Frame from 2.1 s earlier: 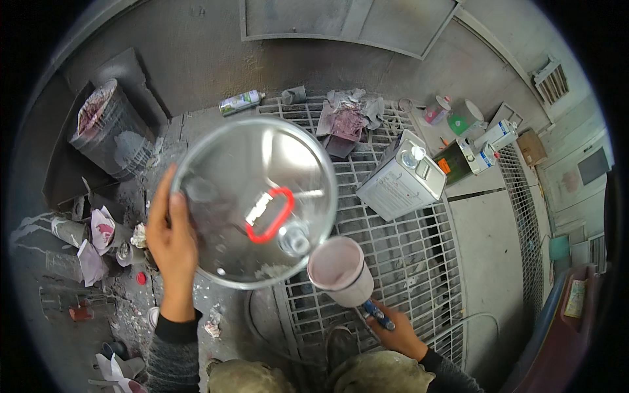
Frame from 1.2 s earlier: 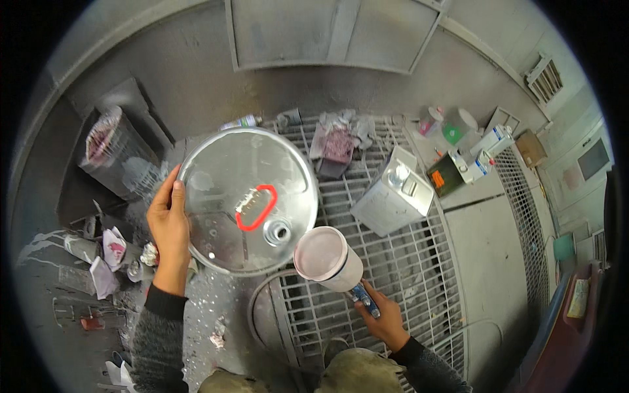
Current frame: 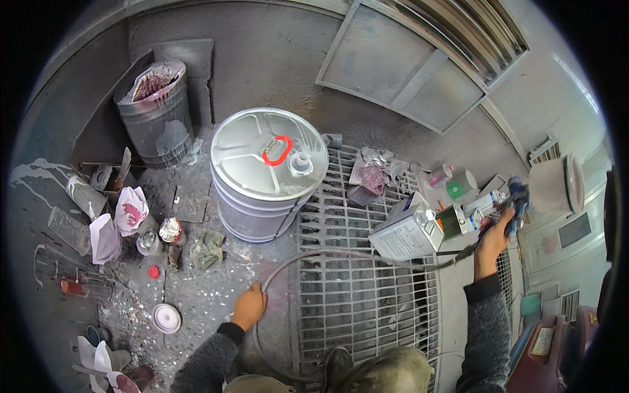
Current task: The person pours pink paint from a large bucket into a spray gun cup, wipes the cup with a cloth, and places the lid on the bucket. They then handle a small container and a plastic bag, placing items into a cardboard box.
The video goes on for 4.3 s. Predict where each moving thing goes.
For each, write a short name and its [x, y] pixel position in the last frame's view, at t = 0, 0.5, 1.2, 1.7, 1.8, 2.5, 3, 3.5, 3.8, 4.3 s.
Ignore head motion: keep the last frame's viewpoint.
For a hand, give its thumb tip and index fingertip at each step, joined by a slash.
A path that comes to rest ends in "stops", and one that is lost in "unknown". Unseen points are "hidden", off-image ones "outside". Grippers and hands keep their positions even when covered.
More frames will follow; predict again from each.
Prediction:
blue spray gun with white cup: [541, 194] [468, 131] [328, 274] [278, 215] [295, 203] [274, 221] [272, 220] [276, 205] [299, 198] [295, 203]
paint-stained white cloth: [225, 334] [225, 334] [234, 318] [272, 304] [274, 299] [259, 304] [249, 316] [251, 297] [239, 294] [238, 288]
dark air hose: [305, 254] [330, 310] [320, 363] [320, 363] [320, 363] hidden hidden hidden hidden hidden
left hand: [264, 294]/[257, 292] [291, 391]/[292, 388] [230, 325]/[233, 321] [275, 317]/[269, 294] [277, 319]/[266, 289] [256, 296]/[260, 288] [224, 290]/[232, 288] [227, 290]/[231, 267] [197, 290]/[198, 275] [197, 287]/[203, 279]
right hand: [509, 207]/[496, 205] [450, 150]/[433, 155] [314, 316]/[316, 317] [279, 304]/[280, 261] [281, 299]/[284, 263] [277, 296]/[279, 257] [272, 299]/[271, 259] [263, 301]/[273, 254] [274, 287]/[279, 277] [272, 286]/[281, 245]

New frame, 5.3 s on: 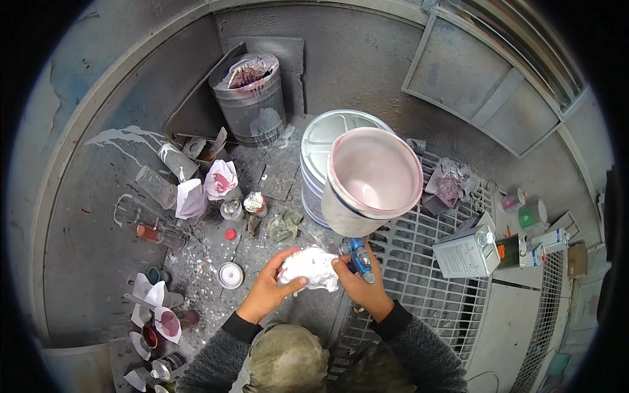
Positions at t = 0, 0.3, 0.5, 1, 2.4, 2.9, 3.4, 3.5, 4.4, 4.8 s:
blue spray gun with white cup: [366, 201] [333, 213] [310, 233] [313, 250] [321, 252] [334, 257] [323, 258] [313, 256] [284, 292] [291, 320]
paint-stained white cloth: [310, 268] [305, 282] [239, 248] [260, 263] [267, 273] [287, 269] [276, 298] [256, 267] [251, 270] [259, 309]
left hand: [302, 278]/[296, 254] [285, 273]/[276, 271] [230, 244]/[228, 253] [258, 307]/[267, 275] [270, 304]/[277, 287] [285, 334]/[301, 295] [269, 279]/[305, 271] [223, 249]/[273, 247] [217, 291]/[238, 286] [226, 339]/[243, 324]
right hand: [334, 264]/[350, 234] [335, 266]/[348, 231] [337, 273]/[344, 232] [360, 270]/[349, 231] [360, 272]/[348, 234] [360, 268]/[355, 240] [359, 270]/[347, 240] [356, 271]/[346, 238] [330, 310]/[313, 292] [332, 329]/[314, 315]

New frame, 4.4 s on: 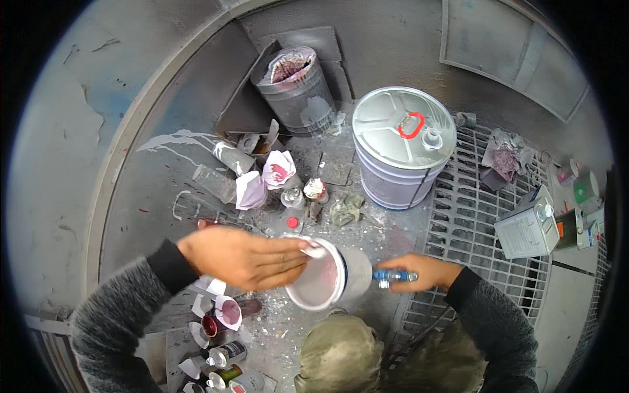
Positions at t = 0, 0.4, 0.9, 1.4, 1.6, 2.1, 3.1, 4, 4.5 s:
blue spray gun with white cup: [346, 274] [353, 302] [343, 272] [339, 295] [345, 294] [354, 284] [359, 267] [422, 236] [551, 176]
paint-stained white cloth: [311, 248] [312, 288] [294, 273] [320, 338] [315, 333] [303, 316] hidden [294, 263] [292, 266]
left hand: [275, 270]/[297, 264] [283, 317]/[300, 302] [282, 262]/[306, 273] [314, 344]/[314, 332] [286, 321]/[303, 306] [311, 302]/[343, 296] [336, 315]/[357, 282] [284, 257]/[285, 256] [355, 300]/[354, 285]
right hand: [392, 291]/[375, 273] [393, 311]/[375, 297] [394, 282]/[382, 254] [395, 292]/[378, 266] [399, 292]/[375, 269] [404, 285]/[385, 258] [413, 272]/[394, 243] [444, 246]/[440, 214] [530, 200]/[516, 212]

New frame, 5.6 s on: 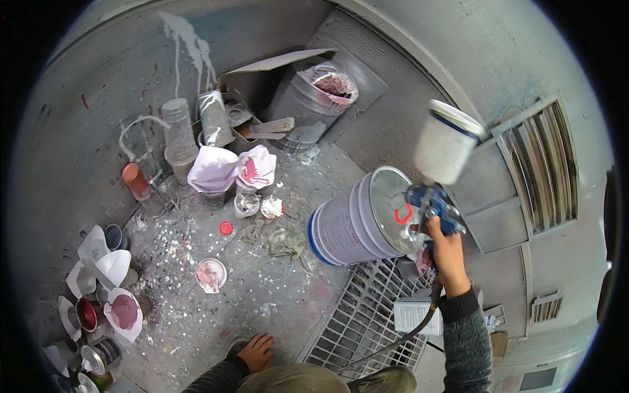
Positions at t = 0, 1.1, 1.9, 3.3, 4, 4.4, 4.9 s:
blue spray gun with white cup: [440, 169] [296, 100] [514, 161] [143, 128] stops
paint-stained white cloth: [208, 276] [208, 276] [208, 276] hidden [256, 322] [291, 329] [320, 319]
round white cup lid: [211, 273] [211, 273] [211, 273] [220, 272] [268, 312] [308, 323] [318, 329]
dark air hose: [393, 345] [393, 345] [370, 341] [254, 255] stops
left hand: [270, 362]/[271, 351] [282, 361]/[281, 349] [294, 361]/[287, 356] [230, 287]/[210, 256] [272, 345]/[251, 292] [281, 343]/[289, 328] [297, 331]/[312, 310]
right hand: [432, 217]/[421, 227] [340, 122]/[365, 120] [498, 197]/[472, 210] [172, 165]/[183, 169] [294, 286]/[246, 274] [332, 293]/[272, 281] [335, 301]/[276, 286]

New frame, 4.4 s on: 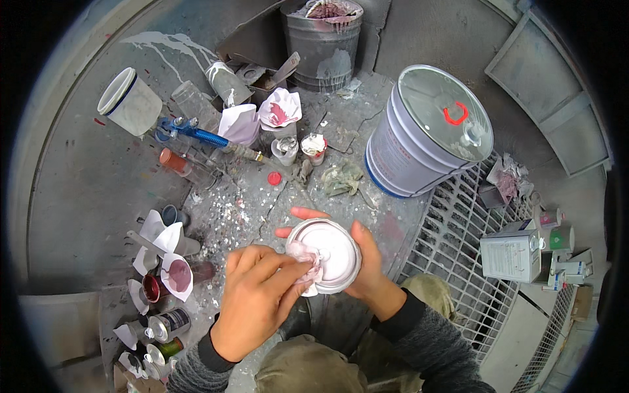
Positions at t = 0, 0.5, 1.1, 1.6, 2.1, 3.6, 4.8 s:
paint-stained white cloth: [306, 263] [336, 248] [339, 229] [361, 244] [346, 233] [344, 222] hidden
round white cup lid: [326, 255] [338, 263] [350, 250] [355, 235] [359, 240] [348, 248] [325, 231]
left hand: [303, 285]/[308, 264] [317, 267]/[330, 238] [327, 273]/[336, 237] [359, 272]/[366, 257] [329, 259]/[342, 232] [333, 245]/[351, 225] [312, 236]/[334, 224]
right hand: [358, 214]/[293, 212] [363, 224]/[296, 216] [386, 216]/[313, 203] [400, 249]/[356, 194] [409, 250]/[359, 196] [398, 227]/[330, 191] [356, 200]/[302, 194]

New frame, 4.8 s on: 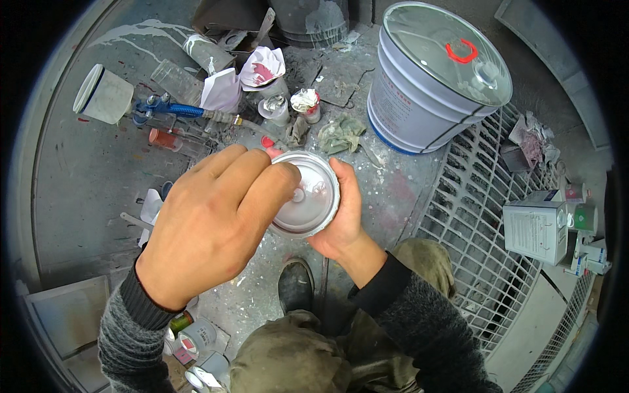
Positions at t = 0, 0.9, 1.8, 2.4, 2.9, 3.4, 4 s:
round white cup lid: [304, 194] [300, 177] [303, 200] [333, 174] [328, 135] [347, 39] [242, 12]
dark air hose: [325, 275] [325, 275] [325, 275] [325, 275] [297, 199] [309, 197] [321, 192]
left hand: [265, 200]/[284, 183] [266, 196]/[274, 169] [248, 169]/[244, 157] [265, 196]/[249, 183] [344, 286]/[346, 277] [349, 284]/[347, 281] [356, 287]/[353, 282]
right hand: [337, 154]/[275, 152] [327, 146]/[284, 151] [320, 164]/[295, 170] [347, 138]/[325, 143] [357, 111]/[332, 113] [359, 14]/[344, 25] [232, 16]/[239, 7]

